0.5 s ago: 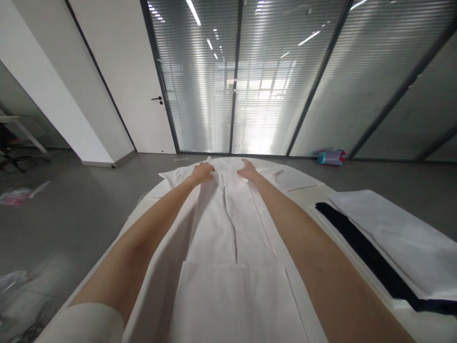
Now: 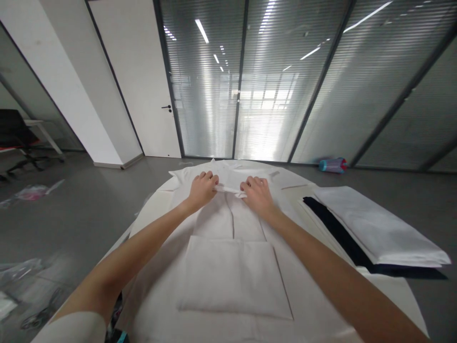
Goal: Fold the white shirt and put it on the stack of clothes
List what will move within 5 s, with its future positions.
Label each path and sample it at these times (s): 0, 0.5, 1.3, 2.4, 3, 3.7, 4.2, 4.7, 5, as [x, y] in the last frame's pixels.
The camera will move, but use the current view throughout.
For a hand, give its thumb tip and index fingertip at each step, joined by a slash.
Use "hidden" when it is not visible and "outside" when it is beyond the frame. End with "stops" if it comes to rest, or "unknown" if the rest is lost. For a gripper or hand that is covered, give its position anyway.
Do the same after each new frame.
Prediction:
left hand: [212, 187]/[216, 184] [216, 207]/[218, 202] [224, 202]/[227, 193] [220, 193]/[226, 190] [221, 206]/[219, 193] [223, 206]/[224, 195] [223, 202]/[225, 193] [225, 208]/[227, 197] [225, 207]/[227, 197]
right hand: [244, 194]/[242, 190] [242, 210]/[240, 204] [227, 197]/[226, 191] [230, 197]/[228, 192] [230, 208]/[235, 195] [238, 206]/[237, 199] [237, 202]/[236, 195] [232, 210]/[234, 198] [233, 210]/[234, 199]

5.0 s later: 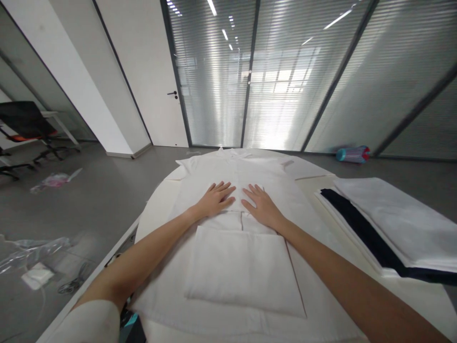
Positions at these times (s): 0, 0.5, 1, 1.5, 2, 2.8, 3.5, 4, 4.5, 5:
white shirt: [241, 243] [240, 241] [240, 241] [239, 238] [239, 235] [241, 258] [241, 262] [237, 263] [243, 263] [238, 258]
left hand: [233, 198]/[235, 188] [217, 188]/[212, 182] [217, 188]/[212, 181] [215, 203]/[218, 189] [216, 218]/[213, 205] [202, 228]/[208, 231] [195, 231]/[215, 223] [238, 266]/[235, 230] [227, 269]/[226, 231] [204, 240]/[200, 230]
right hand: [241, 201]/[243, 190] [258, 192]/[260, 192] [255, 193]/[260, 192] [258, 199]/[259, 185] [260, 221]/[261, 207] [274, 225]/[272, 234] [280, 248]/[255, 241] [235, 263]/[239, 227] [261, 260]/[266, 226] [271, 241]/[277, 237]

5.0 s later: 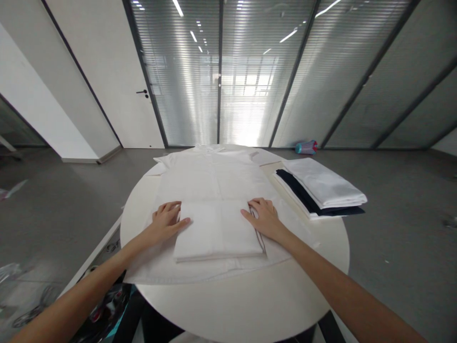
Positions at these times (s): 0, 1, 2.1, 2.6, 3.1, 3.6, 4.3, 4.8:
white shirt: [218, 229] [313, 165] [321, 184] [315, 183] [329, 177] stops
left hand: [189, 218]/[185, 213] [259, 140]/[262, 143] [332, 190]/[335, 184] [300, 194]/[303, 192] [209, 192]/[208, 185] [184, 189]/[181, 179] [182, 186]/[180, 177] [188, 188]/[185, 178]
right hand: [242, 211]/[247, 208] [345, 175]/[349, 165] [321, 158]/[314, 160] [315, 169]/[312, 167] [239, 180]/[239, 176] [239, 186]/[237, 179] [245, 189]/[245, 180] [250, 186]/[251, 178]

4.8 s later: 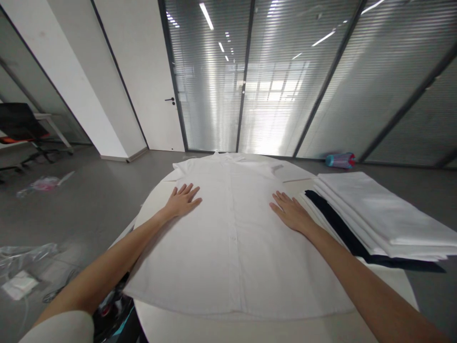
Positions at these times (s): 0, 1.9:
white shirt: [234, 225] [222, 211]
left hand: [202, 199]/[199, 188] [185, 156]/[182, 144]

